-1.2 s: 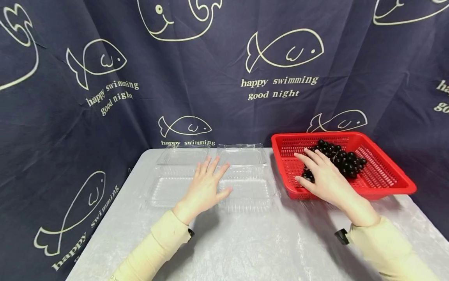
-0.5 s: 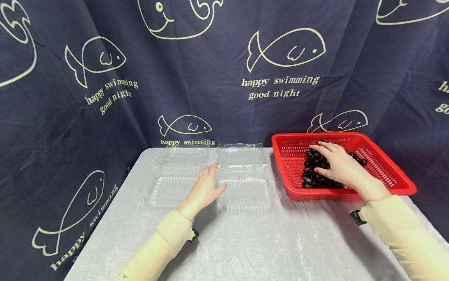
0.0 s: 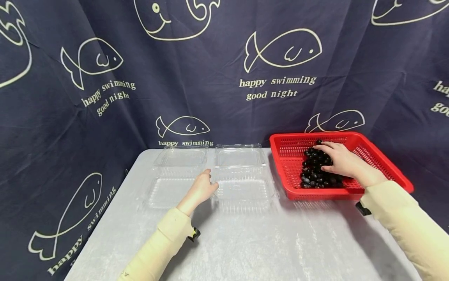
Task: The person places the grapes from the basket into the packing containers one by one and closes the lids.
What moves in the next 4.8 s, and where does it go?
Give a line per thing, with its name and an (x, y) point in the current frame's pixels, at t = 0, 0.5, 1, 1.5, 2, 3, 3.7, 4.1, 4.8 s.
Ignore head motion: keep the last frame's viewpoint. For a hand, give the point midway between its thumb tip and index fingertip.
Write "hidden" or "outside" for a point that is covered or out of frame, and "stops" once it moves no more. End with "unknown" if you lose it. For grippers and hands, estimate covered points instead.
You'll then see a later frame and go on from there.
bunch of black grapes: (337, 158) (334, 159) (334, 159) (330, 159) (329, 160) (326, 161) (327, 160) (327, 158) (329, 158)

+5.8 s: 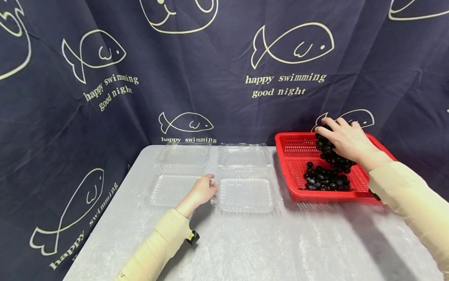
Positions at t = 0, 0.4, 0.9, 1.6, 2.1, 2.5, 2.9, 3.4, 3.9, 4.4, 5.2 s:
bunch of black grapes: (335, 151) (331, 146) (328, 140) (323, 131) (319, 128) (314, 127) (302, 134) (290, 147) (281, 164) (275, 175) (267, 184)
left hand: (219, 182) (220, 183) (221, 185) (223, 187) (224, 188) (224, 189) (224, 190) stops
right hand: (331, 137) (328, 133) (327, 128) (324, 119) (322, 115) (318, 114) (308, 121) (297, 134) (283, 153) (277, 167) (269, 180)

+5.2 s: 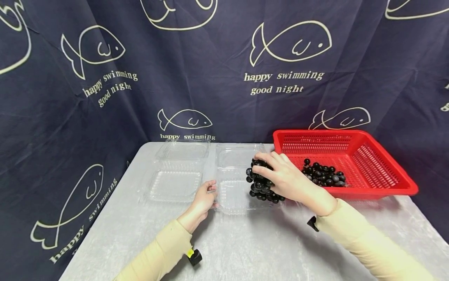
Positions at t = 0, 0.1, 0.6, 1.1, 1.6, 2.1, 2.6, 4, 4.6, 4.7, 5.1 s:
bunch of black grapes: (265, 180) (264, 182) (260, 183) (253, 181) (249, 182) (248, 184) (247, 185) stops
right hand: (266, 176) (265, 178) (259, 177) (246, 179) (239, 185) (234, 189) (231, 191) (234, 196) (245, 188) (248, 186) (261, 176)

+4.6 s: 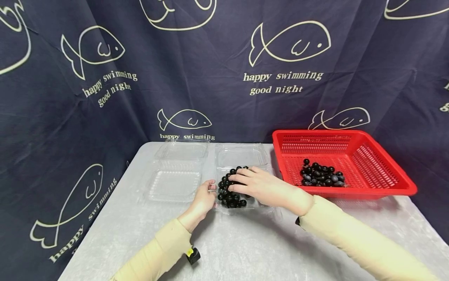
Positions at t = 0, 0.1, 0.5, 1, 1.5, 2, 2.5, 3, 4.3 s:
left hand: (219, 189) (219, 189) (219, 189) (218, 189) (217, 189) (216, 188) (216, 188) (215, 187) (214, 177)
right hand: (244, 188) (247, 186) (260, 175) (273, 176) (284, 186) (287, 199) (288, 205) (287, 203) (283, 201)

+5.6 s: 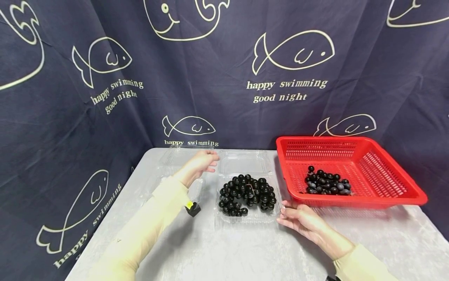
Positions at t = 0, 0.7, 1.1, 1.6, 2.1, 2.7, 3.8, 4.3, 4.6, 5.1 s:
left hand: (223, 157) (224, 152) (223, 151) (222, 153) (221, 154) (227, 156) (222, 150) (223, 147) (222, 144) (222, 136)

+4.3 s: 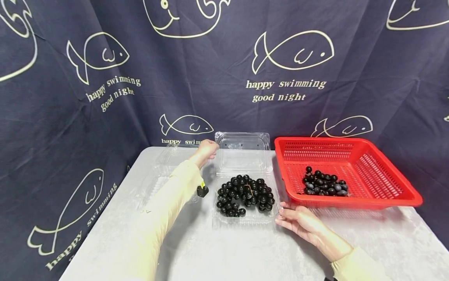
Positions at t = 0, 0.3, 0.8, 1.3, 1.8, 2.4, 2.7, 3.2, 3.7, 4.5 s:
left hand: (222, 147) (220, 143) (221, 136) (220, 131) (221, 132) (222, 134) (220, 137) (219, 144) (217, 150) (217, 165)

